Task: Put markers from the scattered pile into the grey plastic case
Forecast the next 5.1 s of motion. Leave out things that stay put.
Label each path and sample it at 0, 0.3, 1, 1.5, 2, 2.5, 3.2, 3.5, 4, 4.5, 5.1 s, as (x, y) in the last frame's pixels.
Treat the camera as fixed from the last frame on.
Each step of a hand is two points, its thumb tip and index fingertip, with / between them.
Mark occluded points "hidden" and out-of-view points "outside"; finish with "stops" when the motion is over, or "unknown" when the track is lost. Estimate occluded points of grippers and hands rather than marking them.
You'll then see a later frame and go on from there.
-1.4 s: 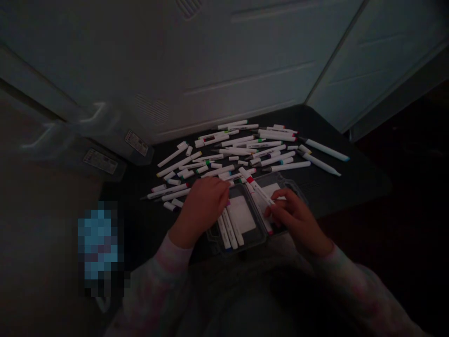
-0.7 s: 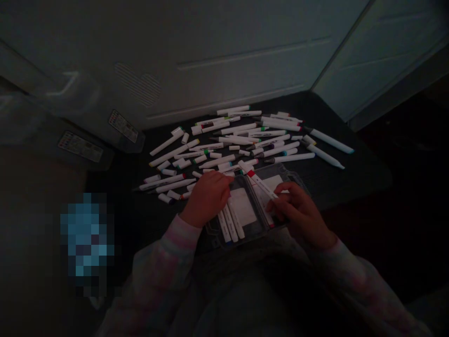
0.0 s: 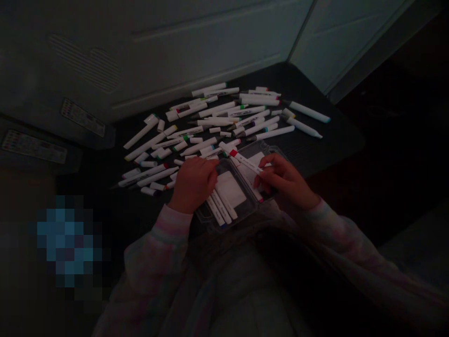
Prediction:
white marker with red band: (246, 163) (245, 166) (233, 187) (232, 189) stops
left hand: (214, 169)/(218, 165) (211, 164)/(215, 151) (219, 175)/(226, 172) (221, 179)/(227, 176) (221, 179)/(228, 175) (216, 177)/(226, 174) (208, 171)/(217, 169) (213, 173)/(219, 173) (214, 175)/(221, 177) stops
right hand: (261, 174)/(262, 169) (261, 180)/(261, 174) (242, 202)/(241, 194) (239, 204)/(238, 196) (238, 203)/(236, 196) (236, 205)/(234, 199) stops

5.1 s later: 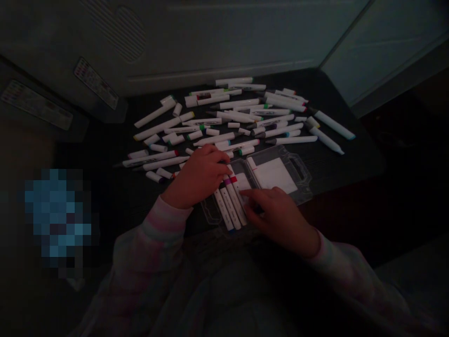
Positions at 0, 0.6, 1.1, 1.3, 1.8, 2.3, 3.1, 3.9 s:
left hand: (225, 171)/(231, 176) (223, 166)/(229, 167) (221, 170)/(226, 170) (217, 172)/(225, 170) stops
right hand: (247, 207)/(240, 196) (247, 210)/(240, 195) (248, 224)/(239, 194) (248, 223)/(239, 194) (245, 226)/(234, 198) (241, 227)/(228, 210) (244, 225)/(227, 209) (255, 219)/(237, 204)

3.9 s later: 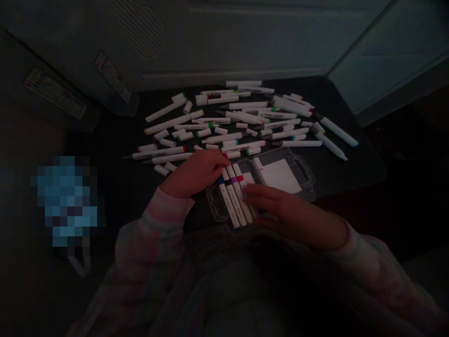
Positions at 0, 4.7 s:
right hand: (259, 217)/(242, 202) (311, 155)/(306, 151)

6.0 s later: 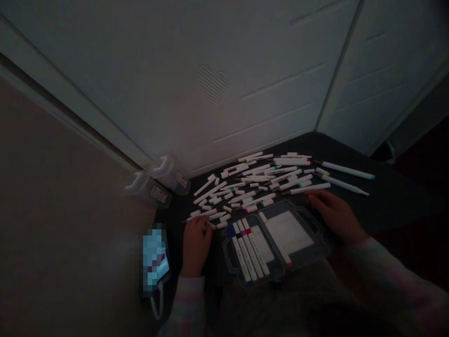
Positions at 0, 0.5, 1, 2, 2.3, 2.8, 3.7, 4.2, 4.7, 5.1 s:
left hand: (207, 225)/(210, 220) (201, 221)/(203, 218) (204, 219)/(208, 214) (212, 220)/(211, 218) (206, 231)/(204, 227) (207, 229)/(207, 225) (205, 229)/(206, 226) (206, 230)/(209, 225) (209, 231)/(214, 229) (208, 230)/(214, 223)
right hand: (309, 198)/(304, 196) (308, 198)/(303, 197) (308, 199)/(304, 198) (301, 177)/(295, 177) (264, 168)/(263, 169) (258, 184)/(257, 184) (256, 172)/(255, 176) (260, 174)/(259, 177) stops

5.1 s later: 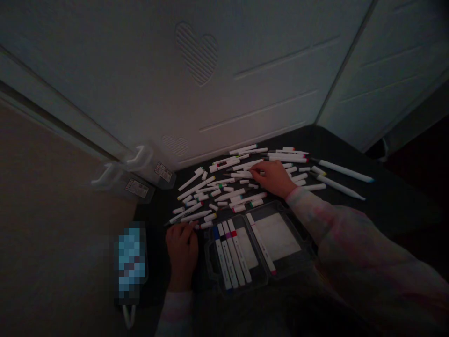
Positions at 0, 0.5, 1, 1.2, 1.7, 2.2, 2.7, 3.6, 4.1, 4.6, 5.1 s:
uncapped white marker: (248, 199) (248, 199) (248, 199) (248, 199) (248, 199) (248, 199) (248, 199) (245, 201) (243, 187) (253, 179) (240, 190)
left hand: (190, 230)/(198, 223) (199, 228)/(201, 224) (201, 229)/(201, 224) (200, 228)/(201, 224) (200, 228)/(200, 224) (199, 228)/(200, 225) (199, 228)/(200, 225) (199, 228)/(200, 225) (199, 228)/(200, 226) (199, 228)/(200, 226) (189, 229)/(190, 226)
right hand: (252, 172)/(250, 174) (251, 172)/(250, 175) (247, 199)/(246, 200) (244, 199)/(242, 199) (246, 192)/(244, 189) (254, 178)/(249, 178) (250, 190)/(249, 192) (247, 203)/(248, 202) (245, 191)/(242, 190) (251, 176)/(241, 173) (247, 195)/(239, 192)

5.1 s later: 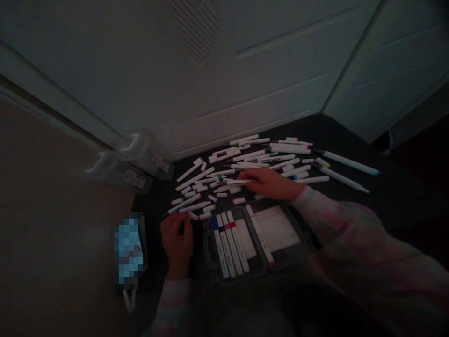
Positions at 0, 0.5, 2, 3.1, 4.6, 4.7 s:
uncapped white marker: (240, 182) (239, 188) (251, 191) stops
uncapped white marker: hidden hidden (251, 158) (251, 158) (254, 151) (256, 147)
right hand: (247, 186)/(239, 183) (249, 188)/(242, 188) (261, 162)/(262, 164) (259, 164)/(261, 166) (260, 159)/(261, 163) (259, 158)/(260, 164)

